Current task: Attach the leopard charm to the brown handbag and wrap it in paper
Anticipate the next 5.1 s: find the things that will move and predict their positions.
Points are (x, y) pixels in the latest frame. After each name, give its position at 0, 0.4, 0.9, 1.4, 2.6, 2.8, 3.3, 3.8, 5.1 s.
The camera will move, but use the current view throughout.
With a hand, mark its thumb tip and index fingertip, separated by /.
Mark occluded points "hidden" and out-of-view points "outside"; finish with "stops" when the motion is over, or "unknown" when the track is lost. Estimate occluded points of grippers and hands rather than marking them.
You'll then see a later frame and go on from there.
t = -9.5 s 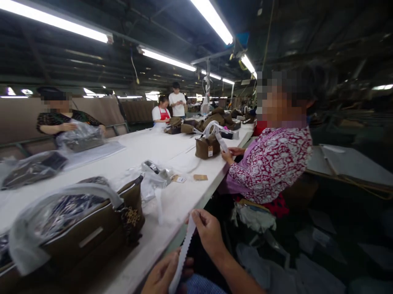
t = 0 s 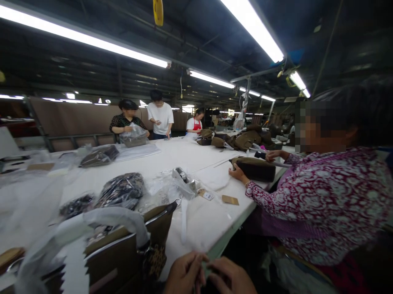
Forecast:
leopard charm: (156, 260) (156, 260) (154, 260) (154, 259) (150, 269) (150, 267) (151, 259) (151, 260) hidden
left hand: (203, 254)/(208, 269) (197, 276)/outside (141, 276)/(139, 262) (145, 273)/(142, 257) (137, 266)/(139, 253) (137, 263)/(143, 252) (133, 256)/(138, 246) (123, 258)/(122, 256) (152, 265)/(152, 247)
right hand: (208, 274)/(202, 267) (192, 263)/(183, 260) (168, 244)/(162, 244) (167, 242)/(157, 241) (153, 251)/(145, 247) (152, 249)/(144, 246) (154, 244)/(146, 241) (178, 240)/(176, 239) (160, 263)/(162, 261)

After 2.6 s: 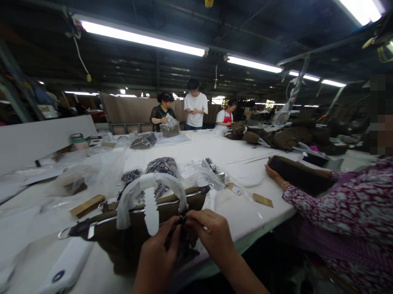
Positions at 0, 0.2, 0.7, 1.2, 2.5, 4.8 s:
leopard charm: (188, 234) (188, 232) (189, 226) (193, 226) hidden hidden
left hand: (178, 228)/(179, 218) (178, 226)/(181, 219) (175, 220)/(178, 214) (175, 217)/(171, 216) (192, 231)/(193, 217) unknown
right hand: (190, 220)/(184, 216) (190, 219)/(184, 214) (191, 216)/(185, 211) (213, 218)/(210, 217) (198, 231)/(199, 230) (239, 173)/(238, 170)

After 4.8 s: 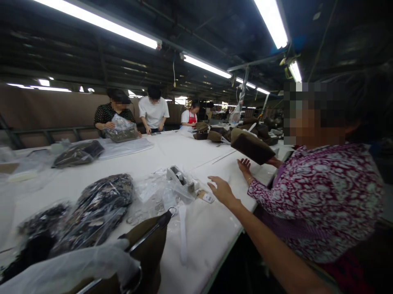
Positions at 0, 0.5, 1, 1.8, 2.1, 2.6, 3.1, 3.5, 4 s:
white wrapping paper sheet: hidden hidden (219, 292) outside outside outside outside outside outside
right hand: (209, 183)/(208, 179) (217, 166)/(218, 170) (237, 281)/(224, 260) outside outside outside outside outside outside

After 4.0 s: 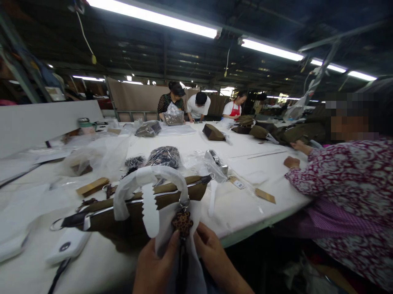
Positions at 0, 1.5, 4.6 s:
white wrapping paper sheet: (182, 243) (172, 221) hidden
left hand: (179, 230)/(176, 232) (167, 233)/(165, 208) unknown
right hand: (190, 231)/(182, 223) (175, 224)/(173, 231) (210, 203)/(208, 210)

